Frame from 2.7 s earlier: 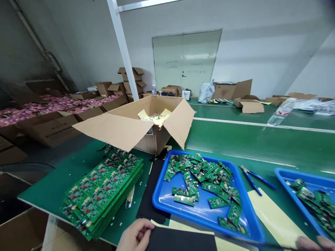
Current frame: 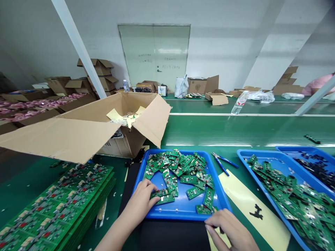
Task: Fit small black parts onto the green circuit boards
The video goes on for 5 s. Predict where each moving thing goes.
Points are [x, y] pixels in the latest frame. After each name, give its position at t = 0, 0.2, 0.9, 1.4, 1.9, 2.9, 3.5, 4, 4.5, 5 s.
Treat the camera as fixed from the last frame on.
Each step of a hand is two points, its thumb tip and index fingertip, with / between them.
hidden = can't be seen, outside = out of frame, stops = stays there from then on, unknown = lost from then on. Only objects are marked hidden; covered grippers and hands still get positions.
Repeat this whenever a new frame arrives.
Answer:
small green circuit board: [160, 193] [160, 194] [156, 194] [177, 223] [182, 227] [177, 224] [174, 222] [175, 218] [178, 225] [177, 207]
thin black strip: hidden hidden [193, 213] [184, 212] [179, 210] [178, 206] [178, 206] [183, 210] [182, 222] [184, 203]
left hand: [157, 197]/[158, 193] [155, 195]/[157, 197] [154, 190]/[152, 188] [179, 207]/[179, 200] [181, 213]/[181, 200] [177, 207]/[180, 195] [176, 205]/[179, 193] [178, 208]/[177, 196] [182, 218]/[181, 214] [177, 210]/[184, 214]

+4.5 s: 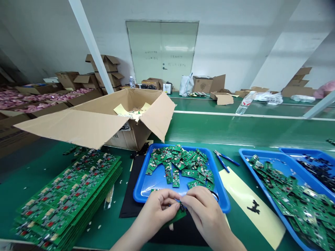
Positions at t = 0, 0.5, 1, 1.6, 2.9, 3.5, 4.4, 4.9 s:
small green circuit board: [177, 215] [177, 199] [178, 197] [179, 205] [177, 204] [178, 204] [176, 207] [181, 213]
thin black strip: [182, 206] [185, 192] [193, 188] [184, 201] [183, 203] [205, 210] [180, 198] [183, 194]
left hand: [183, 204]/[182, 201] [178, 197]/[184, 202] [175, 204]/[183, 188] [170, 203]/[177, 198] [175, 209]/[177, 195] [176, 211]/[178, 197] [177, 199]/[186, 208] [185, 209]/[181, 229]
right hand: [187, 200]/[182, 202] [207, 204]/[200, 188] [234, 202]/[224, 192] [187, 210]/[182, 211] [185, 212]/[181, 215] [187, 211]/[186, 217] [191, 198]/[184, 199] [193, 200]/[186, 208]

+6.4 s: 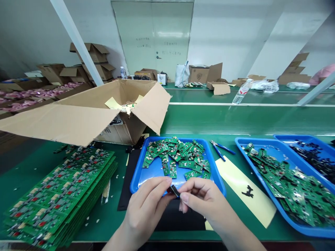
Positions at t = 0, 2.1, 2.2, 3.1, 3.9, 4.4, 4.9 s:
small green circuit board: [174, 191] [311, 190] [311, 189] hidden hidden hidden hidden
small green circuit board: [165, 165] [165, 165] [165, 165] [160, 169] [168, 177] [177, 187] [182, 202]
thin black strip: [177, 192] hidden hidden hidden [185, 183] [182, 185] [182, 185]
right hand: [179, 197]/[178, 196] [298, 184]/[308, 183] [299, 183]/[306, 182] [214, 193]/[208, 181] [184, 191]/[182, 184] [185, 187]/[179, 183] [191, 191]/[188, 194]

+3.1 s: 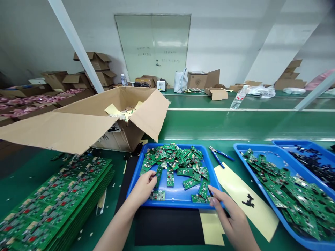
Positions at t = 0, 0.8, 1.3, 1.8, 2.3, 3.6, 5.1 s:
small green circuit board: [158, 177] [165, 187] [174, 197] [179, 215] [179, 215] [174, 217] [177, 197]
left hand: [157, 176]/[159, 177] [171, 188]/[168, 186] [177, 201]/[178, 193] [183, 203]/[183, 190] [179, 198]/[181, 190] [182, 199]/[185, 196] [176, 203]/[181, 186]
right hand: [214, 203]/[207, 190] [182, 201]/[181, 194] [183, 197]/[177, 193] [189, 202]/[186, 206] [187, 199]/[185, 203] [190, 197]/[184, 200] [191, 206]/[184, 207]

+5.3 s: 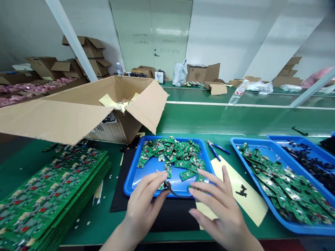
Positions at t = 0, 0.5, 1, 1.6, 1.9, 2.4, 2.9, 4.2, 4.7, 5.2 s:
small green circuit board: [167, 187] [173, 194] [173, 195] [174, 196] [174, 196] [172, 191] [169, 195] [177, 194] [174, 195] [177, 198]
thin black strip: [172, 191] [179, 196] [191, 197] [198, 202] [197, 201] [184, 193] [172, 186] [196, 191] [192, 193] [189, 196]
left hand: [164, 188]/[170, 178] [164, 194]/[172, 187] [164, 195]/[169, 189] [166, 197]/[172, 191] [167, 196]/[172, 188] [171, 201]/[171, 179] [169, 188]/[175, 181] [172, 199]/[182, 185] [174, 199]/[176, 186] [168, 199]/[174, 195]
right hand: [193, 207]/[189, 197] [176, 199]/[170, 195] [178, 201]/[180, 206] [181, 206]/[183, 212] [181, 200]/[184, 207] [179, 190]/[173, 190] [185, 190]/[176, 189] [183, 192]/[181, 194] [186, 199]/[182, 203] [178, 204]/[171, 199]

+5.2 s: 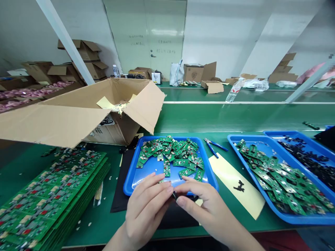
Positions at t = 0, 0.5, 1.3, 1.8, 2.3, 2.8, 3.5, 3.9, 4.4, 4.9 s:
small green circuit board: [174, 195] [172, 196] [172, 197] [171, 198] [176, 197] [189, 191] [292, 184] hidden hidden hidden
small green circuit board: hidden hidden hidden hidden hidden hidden [167, 152] [165, 173] [175, 180] [178, 185]
thin black strip: [187, 192] [183, 194] [191, 184] [195, 179] [188, 193] [239, 187] [297, 179] [200, 178] [194, 179] hidden
left hand: [166, 196]/[172, 192] [166, 196]/[168, 191] [170, 194]/[177, 182] [166, 185]/[167, 174] [170, 183]/[174, 181] [182, 182]/[183, 177] [166, 159]/[172, 156] [161, 185]/[164, 183] [166, 189]/[162, 177] [171, 183]/[175, 186]
right hand: [176, 200]/[169, 196] [176, 197]/[172, 198] [178, 190]/[173, 192] [188, 180]/[187, 179] [184, 202]/[183, 191] [196, 192]/[198, 186] [281, 174]/[290, 172] [195, 179]/[194, 175] [183, 184]/[190, 174] [181, 205]/[174, 203]

